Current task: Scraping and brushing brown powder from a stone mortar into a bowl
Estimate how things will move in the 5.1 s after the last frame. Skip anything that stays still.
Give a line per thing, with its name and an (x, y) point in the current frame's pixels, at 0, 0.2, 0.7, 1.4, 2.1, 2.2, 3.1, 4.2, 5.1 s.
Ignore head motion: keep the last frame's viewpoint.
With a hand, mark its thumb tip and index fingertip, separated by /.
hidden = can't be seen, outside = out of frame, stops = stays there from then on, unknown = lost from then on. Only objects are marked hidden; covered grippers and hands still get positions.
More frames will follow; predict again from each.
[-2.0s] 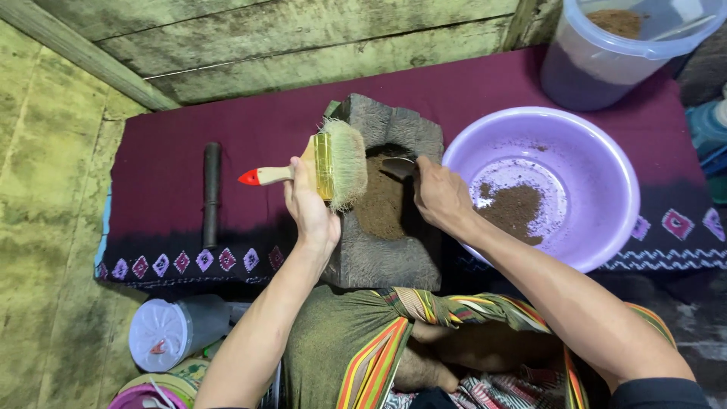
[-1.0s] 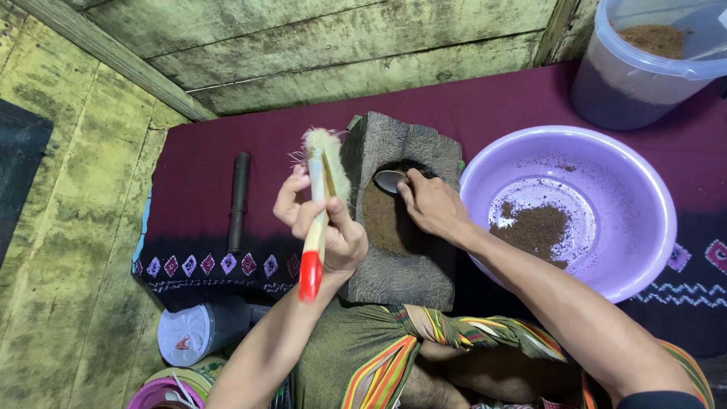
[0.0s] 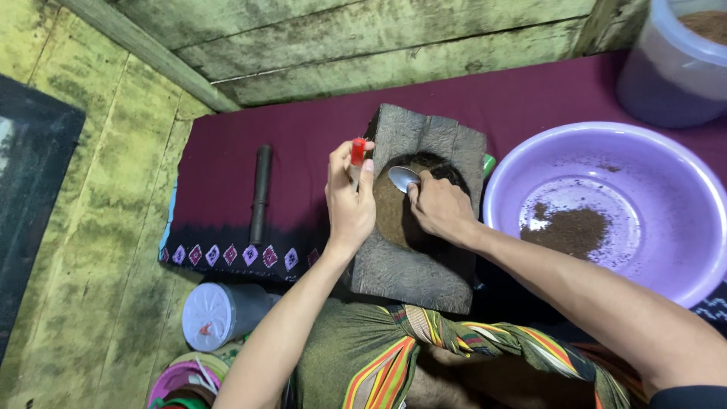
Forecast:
paintbrush with red-tipped handle: (357, 159) (354, 159) (366, 159) (368, 156) (368, 159) (367, 155) (366, 145) (374, 142) (376, 138)
metal spoon: (404, 178) (396, 191) (410, 177) (415, 225) (398, 214) (396, 190) (392, 183) (397, 224) (398, 211)
left hand: (370, 161)/(367, 150) (372, 157)/(367, 142) (379, 159)/(376, 141) (381, 160)/(382, 157) (379, 166)/(378, 163) (377, 166)/(376, 162) (371, 167)/(371, 150) (373, 166)/(376, 145) (377, 163)/(377, 136)
right hand: (413, 188)/(422, 190) (403, 195)/(412, 196) (425, 186)/(431, 182) (429, 215)/(439, 213) (418, 211)/(418, 200) (417, 192)/(418, 182) (406, 190)/(414, 184) (412, 223)/(414, 215) (415, 207)/(412, 199)

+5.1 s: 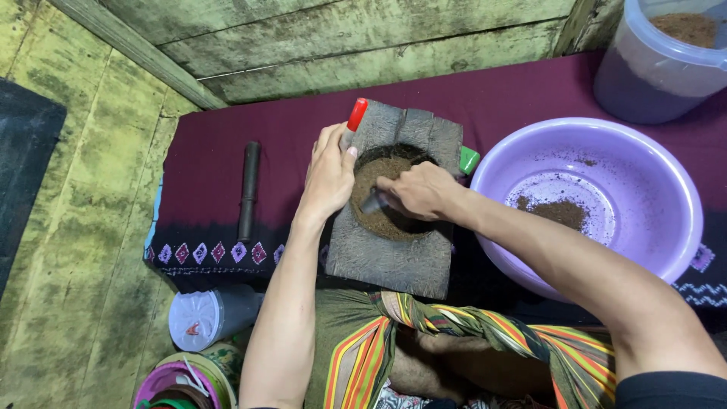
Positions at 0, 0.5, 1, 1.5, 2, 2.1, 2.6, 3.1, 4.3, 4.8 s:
paintbrush with red-tipped handle: (351, 127) (350, 127) (350, 125) (351, 125) (353, 126) (353, 124) (362, 125) (369, 135) stops
metal spoon: (376, 201) (370, 187) (376, 173) (380, 192) (385, 216) (378, 202) (406, 208) (408, 186) (399, 178) (402, 174)
left hand: (352, 151)/(352, 125) (351, 152)/(352, 134) (351, 152)/(350, 134) (355, 150)/(348, 139) (354, 147)/(349, 137) (355, 147)/(348, 136) (360, 144)/(359, 126) (374, 150)/(367, 130) (368, 150)/(363, 134) (363, 146)/(364, 136)
right hand: (392, 196)/(390, 189) (384, 188)/(386, 182) (403, 174)/(395, 166) (413, 184)/(390, 168) (416, 208)/(396, 196) (413, 196)/(391, 178) (431, 204)/(425, 193) (426, 185)/(426, 181) (405, 184)/(407, 176) (406, 186)/(404, 180)

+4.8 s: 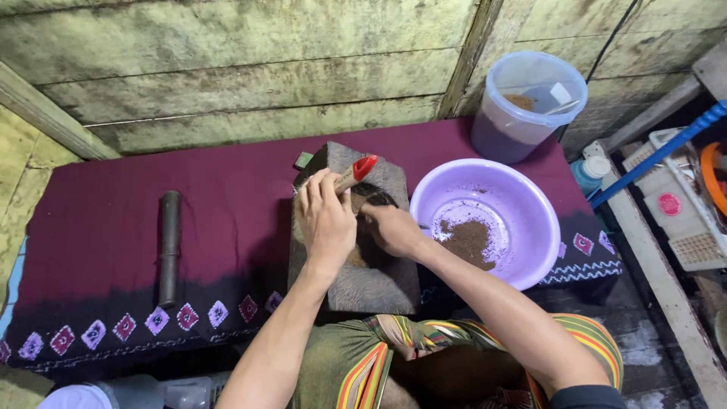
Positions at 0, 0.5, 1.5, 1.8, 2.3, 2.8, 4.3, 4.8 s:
paintbrush with red-tipped handle: (346, 181) (345, 183) (339, 178) (332, 177) (334, 175) (328, 170) stops
metal spoon: (362, 216) (366, 214) (361, 242) (350, 212) (349, 207) (357, 228) (350, 213) (362, 244)
right hand: (369, 226)/(364, 222) (370, 223)/(367, 218) (374, 241)/(375, 237) (364, 216)/(362, 212) (366, 209)/(367, 209) (374, 229)/(369, 226) (365, 214)/(360, 208) (378, 237)/(372, 235)

